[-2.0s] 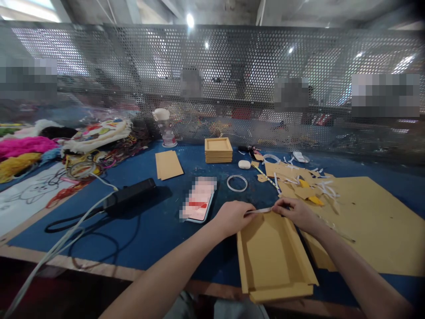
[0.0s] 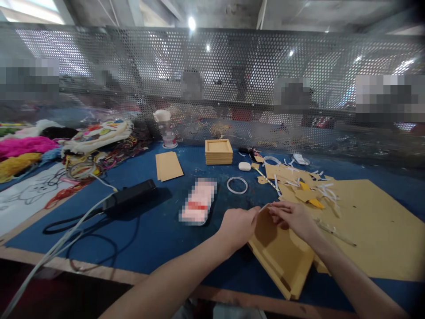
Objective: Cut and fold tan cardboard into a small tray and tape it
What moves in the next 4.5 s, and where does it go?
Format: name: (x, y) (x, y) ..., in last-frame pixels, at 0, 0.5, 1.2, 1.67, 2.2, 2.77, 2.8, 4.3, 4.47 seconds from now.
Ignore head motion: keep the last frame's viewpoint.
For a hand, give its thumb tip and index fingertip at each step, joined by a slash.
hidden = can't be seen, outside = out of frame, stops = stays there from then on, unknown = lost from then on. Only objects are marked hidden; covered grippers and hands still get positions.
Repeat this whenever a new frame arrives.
partly folded tan cardboard tray: (282, 248) (278, 241) (285, 246) (285, 258) (285, 259) (285, 263) stops
left hand: (258, 216)/(260, 210) (255, 212)/(264, 201) (260, 223)/(255, 226) (258, 214)/(255, 219) (259, 220)/(256, 222) stops
right hand: (270, 208)/(269, 207) (278, 200)/(279, 204) (262, 206)/(264, 211) (258, 218)/(262, 221) (259, 212)/(263, 219) (259, 220)/(259, 223) (258, 220)/(258, 224) (254, 220)/(255, 226) (255, 219)/(255, 227)

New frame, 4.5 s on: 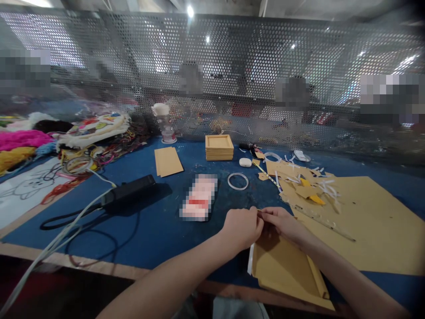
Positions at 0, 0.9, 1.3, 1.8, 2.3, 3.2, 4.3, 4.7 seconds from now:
partly folded tan cardboard tray: (286, 261) (286, 260) (286, 255) (297, 254) (271, 199) (277, 202) (283, 216) (284, 217)
left hand: (259, 217)/(254, 219) (255, 216)/(254, 220) (262, 216)/(260, 211) (269, 222)/(263, 223) (260, 203)/(259, 205) (268, 218)/(269, 223) (268, 225)/(270, 230) (269, 224)/(269, 228)
right hand: (256, 215)/(257, 222) (257, 215)/(259, 222) (259, 211)/(262, 216) (264, 214)/(266, 221) (278, 202)/(276, 202) (266, 215)/(264, 222) (267, 219)/(270, 229) (268, 217)/(270, 226)

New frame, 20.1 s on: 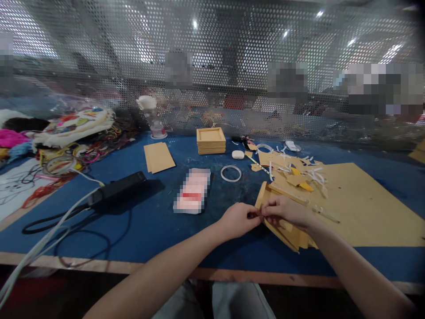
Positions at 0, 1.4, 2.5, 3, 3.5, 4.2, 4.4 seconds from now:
left hand: (261, 219)/(262, 224) (260, 212)/(260, 221) (258, 214)/(259, 224) (258, 215)/(260, 223) (262, 217)/(261, 225) (259, 220)/(255, 229) (259, 220)/(254, 230)

